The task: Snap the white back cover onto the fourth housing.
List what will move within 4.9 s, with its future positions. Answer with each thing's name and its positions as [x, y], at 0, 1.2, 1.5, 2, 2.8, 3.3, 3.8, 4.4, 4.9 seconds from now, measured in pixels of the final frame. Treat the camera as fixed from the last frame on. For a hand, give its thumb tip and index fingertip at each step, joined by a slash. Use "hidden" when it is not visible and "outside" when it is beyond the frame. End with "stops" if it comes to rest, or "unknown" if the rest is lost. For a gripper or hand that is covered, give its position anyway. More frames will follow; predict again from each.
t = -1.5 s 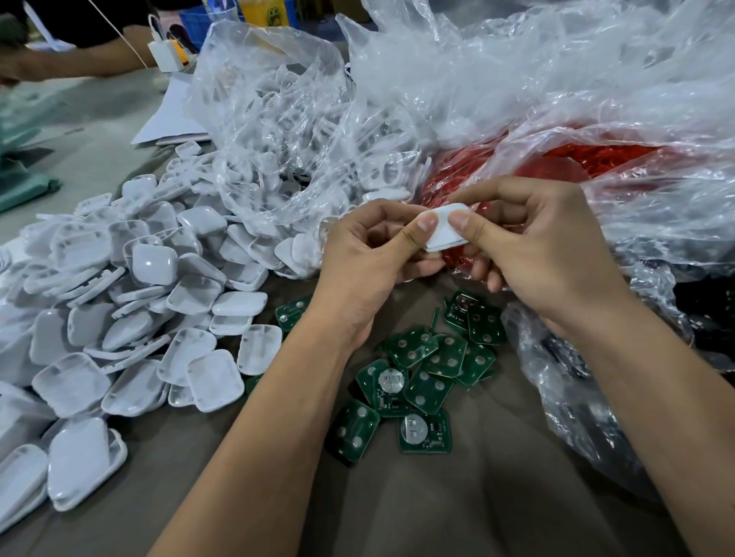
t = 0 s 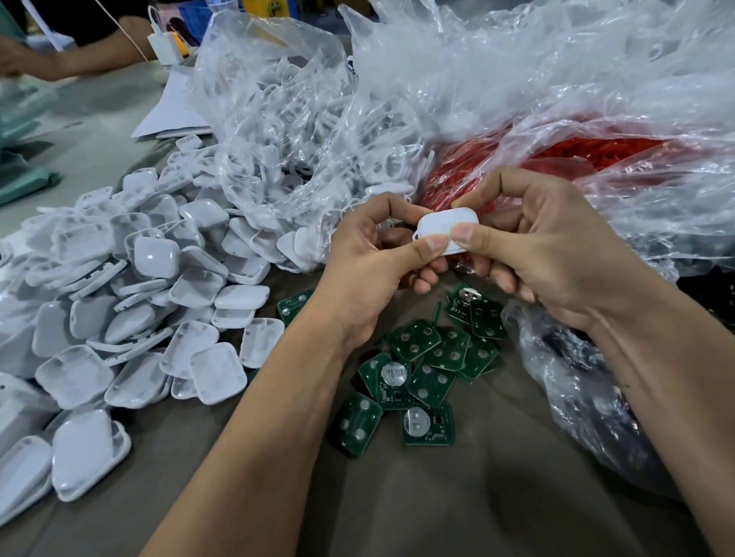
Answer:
white key fob housing with back cover and red-ringed black button: [447, 230] [436, 218] [444, 201] [449, 203] [439, 214] [439, 202] [456, 215] [462, 219] [461, 219]
left hand: [440, 247]/[433, 230] [438, 229]/[433, 205] [427, 209]/[421, 197] [440, 215]/[433, 198] [414, 205]/[416, 214] [418, 194]/[421, 194] [430, 206]/[441, 214] [437, 214]/[458, 223] [437, 215]/[454, 218]
right hand: [455, 228]/[461, 216] [440, 225]/[452, 211] [452, 210]/[459, 190] [451, 204]/[464, 199] [428, 225]/[431, 192] [464, 181]/[448, 188] [473, 178]/[452, 205] [480, 169]/[465, 221] [483, 166]/[462, 213]

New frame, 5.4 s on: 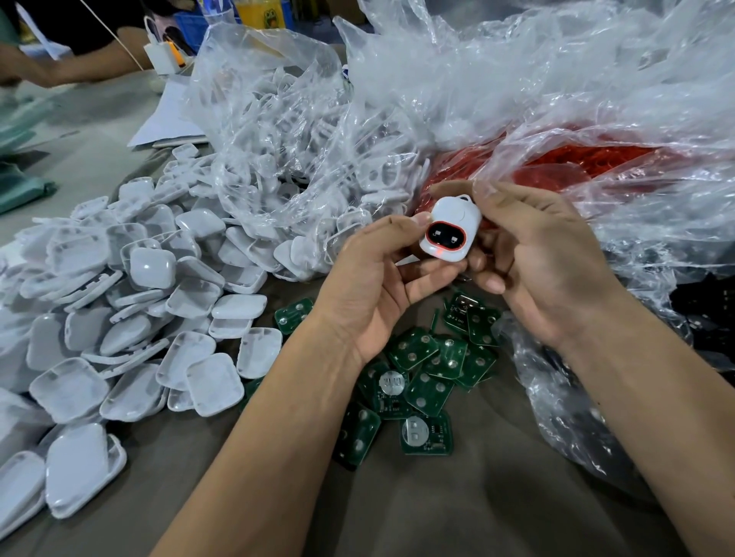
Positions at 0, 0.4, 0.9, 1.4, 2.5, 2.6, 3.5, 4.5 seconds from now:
white key fob housing with back cover and red-ringed black button: [450, 229] [450, 230] [458, 232] [454, 231] [439, 229] [439, 229] [429, 251] [429, 235]
left hand: [427, 222]/[438, 219] [433, 220]/[445, 221] [442, 223]/[450, 217] [434, 224]/[451, 223] [421, 226]/[440, 213] [422, 227]/[439, 216] [431, 228]/[441, 236] [400, 210]/[410, 224]
right hand: [473, 190]/[437, 200] [462, 204]/[435, 205] [469, 199]/[435, 205] [470, 200]/[432, 200] [442, 222]/[440, 187] [439, 224]/[437, 193] [443, 238]/[424, 214] [435, 241]/[429, 214]

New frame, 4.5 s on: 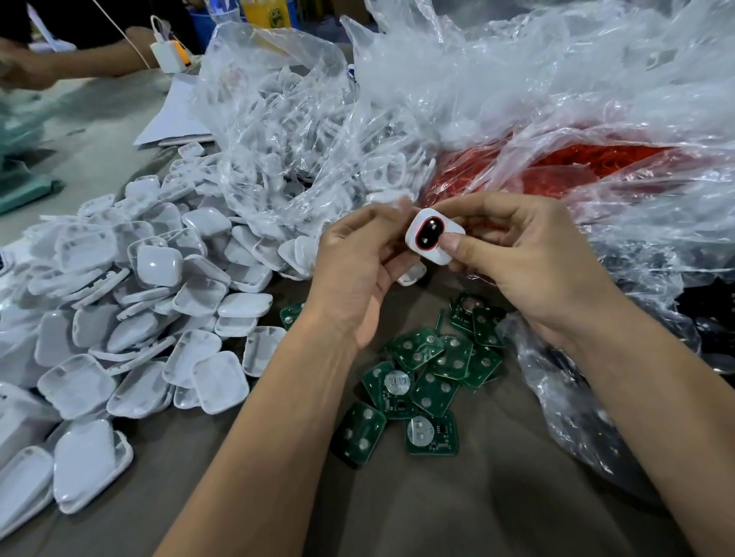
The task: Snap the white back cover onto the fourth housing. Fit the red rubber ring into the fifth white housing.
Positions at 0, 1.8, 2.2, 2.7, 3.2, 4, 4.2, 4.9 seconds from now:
white key fob housing with back cover and red-ringed black button: [434, 235] outside outside outside outside hidden hidden hidden
green circuit board: hidden hidden [324, 334] [410, 263] hidden hidden hidden [431, 284]
left hand: [406, 210]/[416, 224] [179, 186]/[221, 217] [225, 133]/[279, 164] [318, 124]/[353, 163] [286, 124]/[328, 165] [431, 216]/[428, 226] [404, 195]/[400, 217] [301, 180]/[325, 208]
right hand: [441, 242]/[435, 214] [265, 298]/[268, 285] [306, 365]/[316, 325] [406, 270]/[394, 280] [377, 281]/[405, 253] [440, 80]/[424, 81] [318, 141]/[300, 150] [334, 147]/[345, 156]

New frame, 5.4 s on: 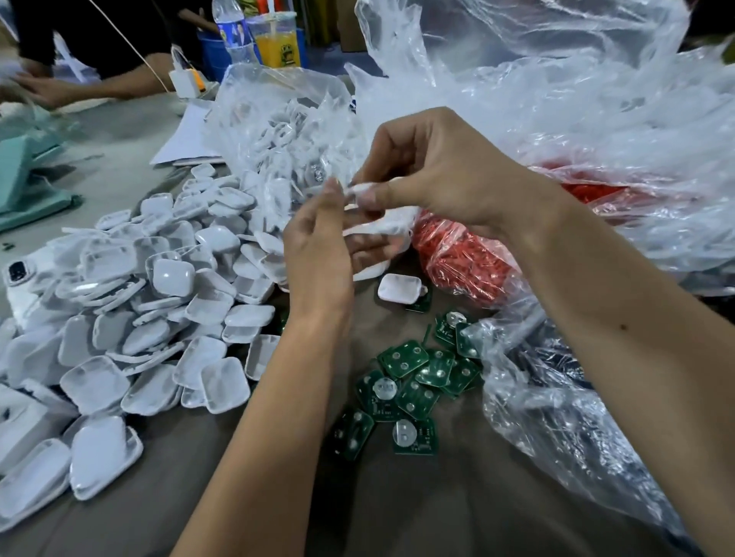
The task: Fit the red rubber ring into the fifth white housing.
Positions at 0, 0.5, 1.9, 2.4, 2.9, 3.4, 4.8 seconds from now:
white front housing with oval opening: [361, 193] [543, 237] [451, 237] [410, 250] [386, 240] [379, 241] [377, 259]
red rubber ring: hidden hidden hidden hidden [514, 142] [438, 233] [415, 236]
left hand: [332, 184]/[360, 202] [532, 212]/[538, 217] [457, 241]/[468, 213] [411, 236]/[420, 242] [383, 235]/[402, 223] [432, 251]/[395, 252] [405, 239]/[407, 241]
right hand: [364, 210]/[370, 195] [632, 279]/[648, 292] [530, 200]/[534, 202] [544, 179]/[542, 175] [513, 141]/[511, 159] [432, 229]/[423, 222] [434, 234]/[427, 235]

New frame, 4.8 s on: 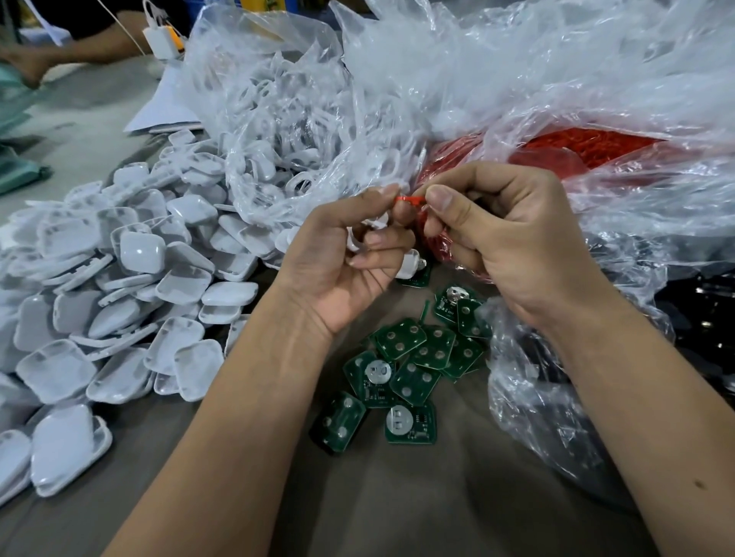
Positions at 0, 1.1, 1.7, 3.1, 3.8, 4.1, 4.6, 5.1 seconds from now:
white front housing with oval opening: [367, 227] [369, 203] [372, 202] [376, 207] [372, 200] [361, 195] stops
red rubber ring: [411, 200] [437, 195] [433, 189] [443, 196] [445, 213] [441, 195] [422, 179] [435, 182]
left hand: [399, 204]/[401, 206] [444, 218]/[420, 192] [441, 212]/[423, 197] [440, 208]/[432, 203] [418, 188]/[428, 193] [405, 179]/[413, 190] [420, 201]/[403, 192] [413, 200]/[406, 188]
right hand: [433, 197]/[425, 198] [445, 183]/[436, 171] [439, 193]/[431, 203] [437, 197]/[439, 215] [430, 220]/[426, 239] [438, 193]/[425, 194] [445, 178]/[417, 192] [439, 201]/[416, 183]

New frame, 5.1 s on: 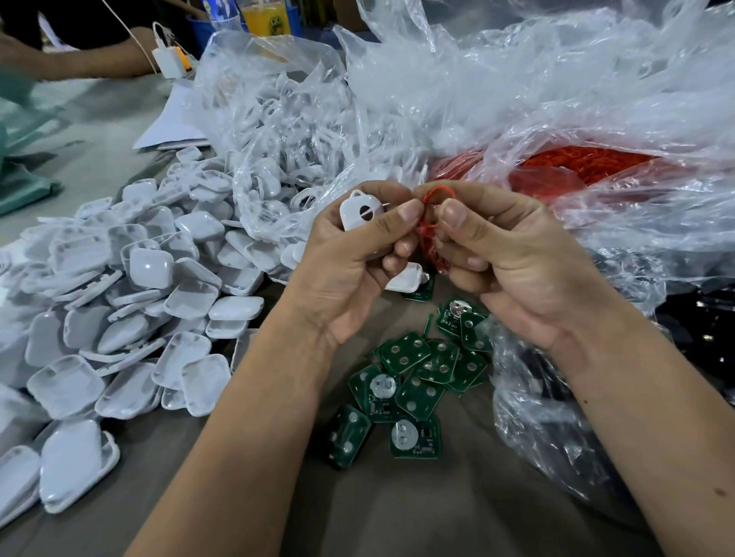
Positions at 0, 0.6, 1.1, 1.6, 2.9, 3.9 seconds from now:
white front housing with oval opening: [361, 211] [360, 207] [367, 209] [345, 209] [393, 240] [419, 249]
red rubber ring: [438, 200] [447, 207] [444, 200] [404, 206] [430, 228] [424, 243]
left hand: [417, 217]/[410, 206] [419, 211]/[403, 199] [435, 210]/[414, 207] [402, 205]/[394, 210] [384, 216]/[399, 215] [409, 263]/[446, 219]
right hand: [442, 218]/[420, 201] [442, 218]/[429, 199] [441, 207]/[439, 182] [426, 218]/[418, 194] [445, 226]/[437, 220] [437, 232]/[429, 220]

